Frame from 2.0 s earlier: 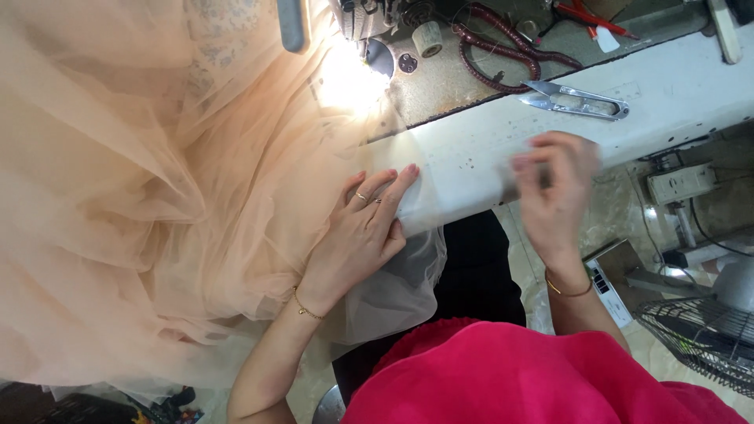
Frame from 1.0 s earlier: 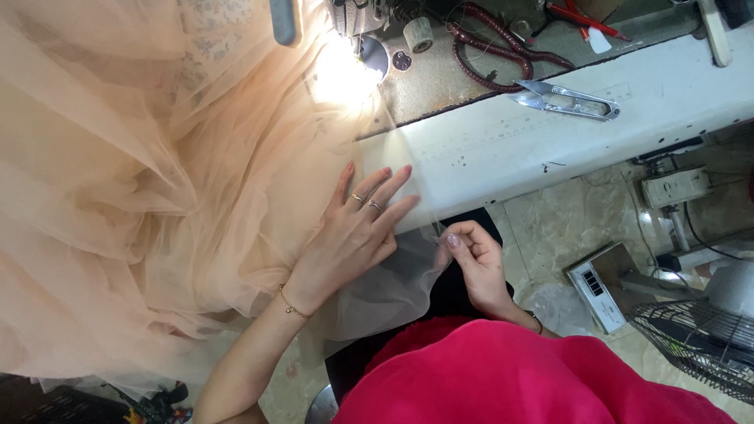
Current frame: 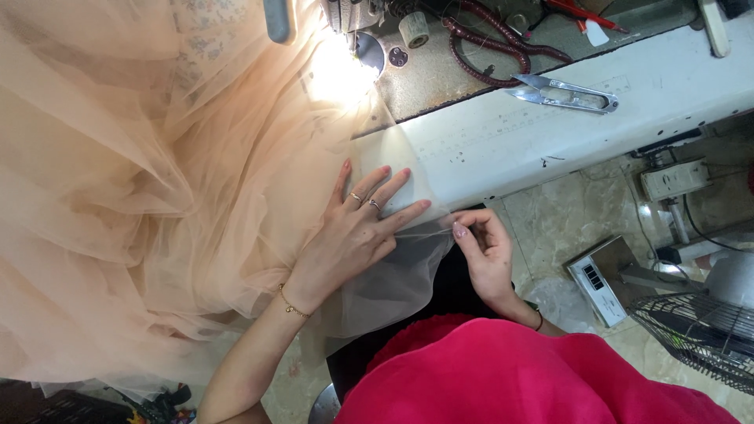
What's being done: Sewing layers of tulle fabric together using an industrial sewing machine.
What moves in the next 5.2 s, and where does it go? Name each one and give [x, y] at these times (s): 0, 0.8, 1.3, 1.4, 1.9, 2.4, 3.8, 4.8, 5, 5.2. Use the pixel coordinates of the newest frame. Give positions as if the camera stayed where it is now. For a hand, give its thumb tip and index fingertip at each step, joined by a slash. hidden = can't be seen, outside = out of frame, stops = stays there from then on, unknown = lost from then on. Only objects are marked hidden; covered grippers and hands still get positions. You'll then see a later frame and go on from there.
peach tulle dress: [191, 179] [174, 196] [170, 194] [165, 191] [157, 180] [169, 178] [168, 165] stops
left hand: [390, 237]/[429, 202] [403, 204]/[387, 151] [393, 212]/[387, 158] [393, 212]/[386, 163] [333, 152]/[312, 139] [374, 164]/[365, 146] [380, 155]/[378, 130] [392, 157]/[361, 105] [399, 156]/[362, 97] [399, 153]/[364, 96]
right hand: [458, 229]/[460, 225] [423, 261]/[406, 250] [424, 202]/[414, 155] [404, 197]/[386, 140] [398, 201]/[374, 151] [399, 208]/[389, 157] [394, 128]/[374, 112] [406, 157]/[394, 145] stops

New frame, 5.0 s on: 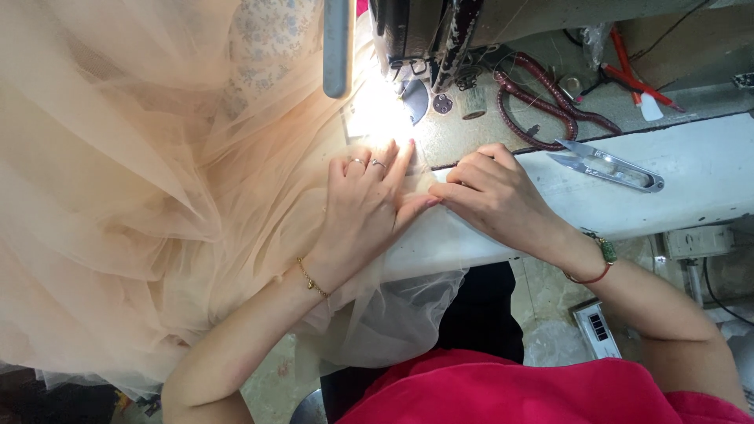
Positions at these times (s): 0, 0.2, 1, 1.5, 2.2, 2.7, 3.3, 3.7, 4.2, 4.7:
peach tulle dress: [212, 191] [212, 191] [211, 193] [211, 192] [212, 191] [212, 193] [218, 196] [216, 203] [208, 217] [207, 216]
left hand: [436, 203]/[408, 141] [437, 201]/[410, 140] [438, 198]/[408, 129] [420, 173]/[406, 137] [432, 204]/[416, 153] [434, 211]/[430, 185] [436, 219]/[424, 170] [435, 227]/[425, 179] [430, 232]/[413, 175] [419, 235]/[415, 181]
right hand: [441, 204]/[435, 193] [441, 205]/[436, 193] [442, 206]/[438, 194] [447, 204]/[438, 194] [442, 205]/[439, 193] [441, 205]/[442, 192] [441, 206]/[440, 194] [440, 205]/[440, 194] [568, 372]/[547, 339] outside/[591, 398]

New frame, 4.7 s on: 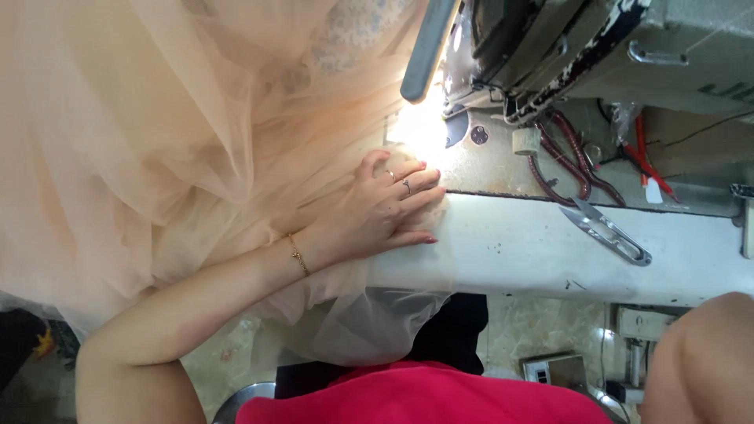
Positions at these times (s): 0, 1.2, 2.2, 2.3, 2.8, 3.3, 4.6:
peach tulle dress: [230, 171] [241, 108] [245, 114] [246, 115] [250, 109] [247, 105] [246, 103]
left hand: [432, 243]/[442, 190] [416, 217]/[438, 173] [419, 227]/[436, 165] [420, 231]/[437, 170] [426, 229]/[448, 168] [426, 225]/[450, 170] [420, 229]/[451, 166]
right hand: outside [454, 192]/[449, 149] [462, 172]/[459, 146] [463, 180]/[453, 154] [467, 184]/[459, 153] [465, 184]/[459, 148] [466, 185]/[460, 155]

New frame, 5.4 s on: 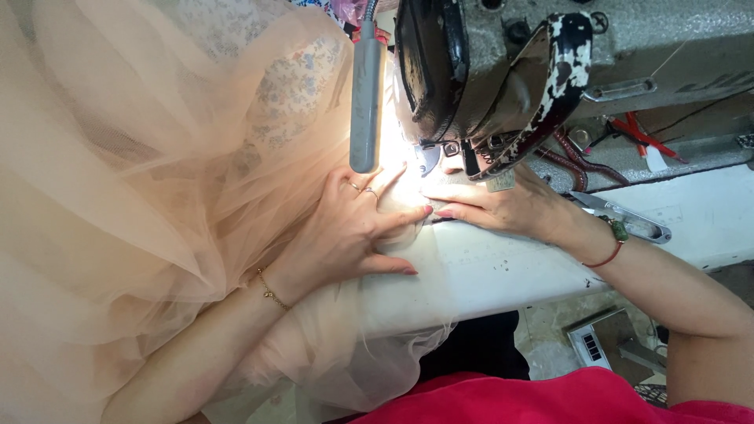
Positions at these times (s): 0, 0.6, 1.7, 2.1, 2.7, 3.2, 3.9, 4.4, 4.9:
peach tulle dress: [206, 214] [205, 209] [172, 257] [203, 317] [222, 337] [219, 405] [225, 410] [218, 423] [206, 421]
left hand: [415, 278]/[431, 211] [412, 249]/[426, 189] [407, 250]/[411, 189] [348, 366]/[347, 345] outside outside outside outside outside
right hand: [444, 217]/[433, 190] [444, 206]/[430, 158] [443, 200]/[437, 176] [485, 292]/[480, 274] [400, 355]/[398, 328] [470, 374]/[444, 365] outside outside outside

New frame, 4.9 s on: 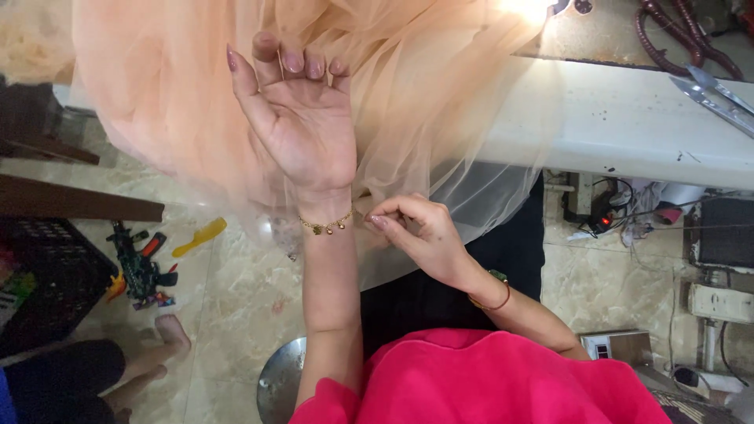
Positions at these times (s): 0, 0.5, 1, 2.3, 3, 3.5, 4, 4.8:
peach tulle dress: [300, 108] [287, 91] [302, 60] [326, 55] [328, 51] [329, 47] [330, 44] [336, 19]
left hand: [231, 63]/[267, 46] [279, 26]/[324, 21] outside outside outside outside outside outside
right hand: [378, 219]/[372, 215] [398, 211]/[390, 210] [455, 189]/[449, 182] [453, 192]/[455, 171] [461, 185]/[465, 176] [458, 187]/[472, 166] [456, 179]/[466, 168] [483, 179]/[477, 183]

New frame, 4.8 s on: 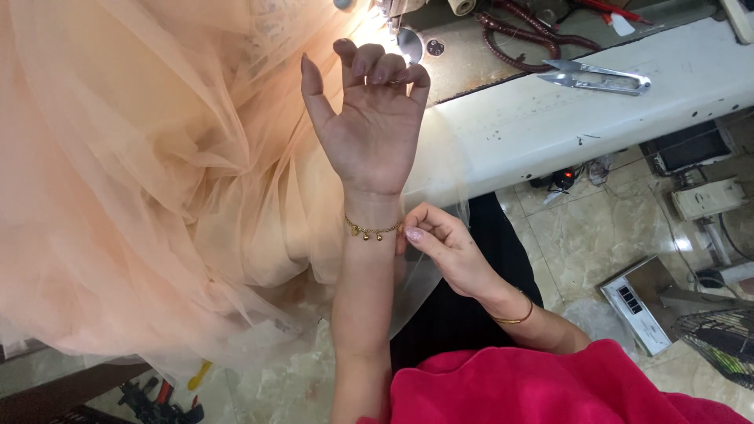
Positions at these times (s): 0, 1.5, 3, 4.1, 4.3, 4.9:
peach tulle dress: [206, 174] [213, 194] [208, 208] [207, 216] [211, 208] [225, 204]
left hand: [305, 63]/[337, 54] [301, 111]/[326, 105] [297, 136]/[318, 136] [282, 151]/[303, 147] [290, 242]/[318, 234] [348, 298]/[293, 284]
right hand: [409, 233]/[407, 237] [402, 245]/[402, 244] [397, 264]/[396, 265] [397, 265]/[398, 277] [425, 283]/[424, 283] [420, 291]/[410, 283]

